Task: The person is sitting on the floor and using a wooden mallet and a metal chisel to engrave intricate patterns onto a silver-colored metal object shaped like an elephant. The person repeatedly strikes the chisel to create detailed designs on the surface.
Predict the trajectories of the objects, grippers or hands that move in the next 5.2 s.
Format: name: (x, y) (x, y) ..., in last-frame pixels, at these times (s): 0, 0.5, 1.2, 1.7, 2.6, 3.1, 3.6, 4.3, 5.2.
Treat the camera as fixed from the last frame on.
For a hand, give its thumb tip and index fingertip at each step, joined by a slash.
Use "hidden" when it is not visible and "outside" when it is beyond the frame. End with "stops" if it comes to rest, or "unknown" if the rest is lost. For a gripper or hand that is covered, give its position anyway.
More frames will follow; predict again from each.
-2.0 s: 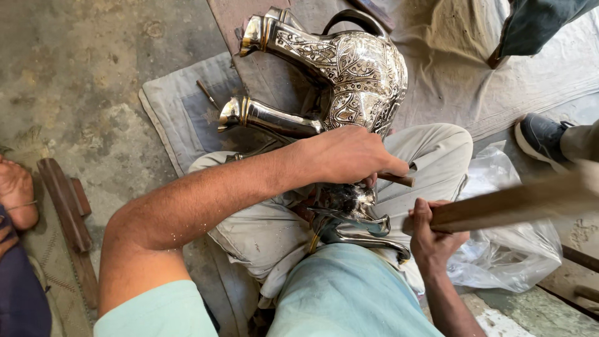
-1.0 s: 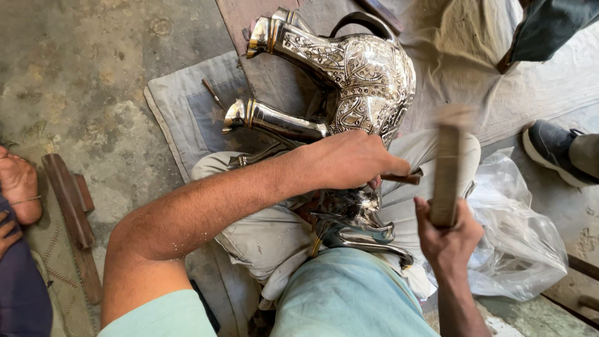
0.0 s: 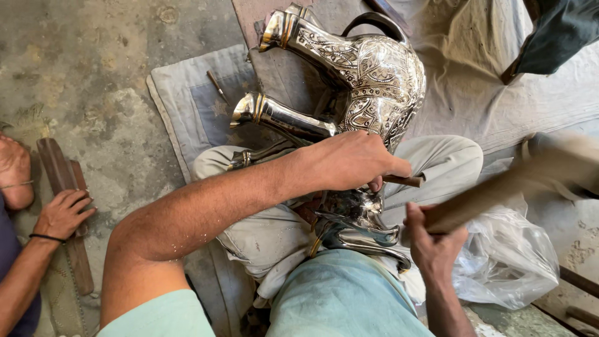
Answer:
wooden bar mallet: (487, 195) (481, 174) (480, 206) (537, 208) (521, 213) (461, 209) (466, 211) (456, 211) (548, 189)
thick metal chisel: (392, 178) (402, 161) (404, 182) (406, 183) (406, 185) (405, 185) (406, 186) (403, 187) (384, 173)
left hand: (383, 175)/(405, 174) (392, 172)/(418, 155) (390, 192)/(417, 176) (393, 191)/(419, 174) (393, 192)/(415, 177) (389, 191)/(415, 178) (390, 194)/(416, 179) (390, 193)/(422, 179) (377, 183)/(391, 161)
right hand: (407, 207)/(418, 212) (420, 214)/(435, 217) (469, 208)/(484, 201) (466, 205)/(490, 192) (460, 217)/(494, 190) (466, 220)/(503, 194) (454, 219)/(488, 204) (458, 215)/(503, 195) (478, 216)/(519, 175)

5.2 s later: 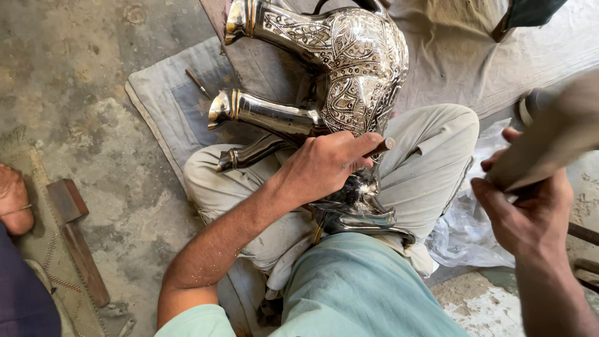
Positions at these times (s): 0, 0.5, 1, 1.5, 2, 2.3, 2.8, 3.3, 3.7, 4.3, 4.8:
wooden bar mallet: (543, 145) (480, 159) (479, 126) (564, 107) (554, 108) (479, 137) (486, 142) (436, 145) (533, 159) (476, 152) (495, 146)
thick metal chisel: (373, 151) (373, 149) (355, 145) (356, 145) (357, 143) (356, 143) (361, 145) (390, 152) (391, 149) (386, 146) (383, 144)
left hand: (368, 162)/(379, 138) (372, 161)/(382, 135) (364, 159)/(357, 132) (363, 157)/(356, 134) (363, 157)/(357, 133) (364, 157)/(360, 133) (367, 161)/(365, 136) (370, 145)/(407, 138) (376, 142)/(408, 138) (368, 141)/(404, 130) (367, 144)/(394, 129)
right hand: (474, 182)/(512, 135) (497, 164)/(515, 140) (497, 143)/(498, 119) (496, 131)/(527, 92) (485, 138)/(512, 103) (504, 136)/(508, 120) (502, 161)/(501, 152) (450, 184)/(456, 155) (470, 178)/(497, 165) (475, 169)/(490, 158) (475, 170)/(498, 154)

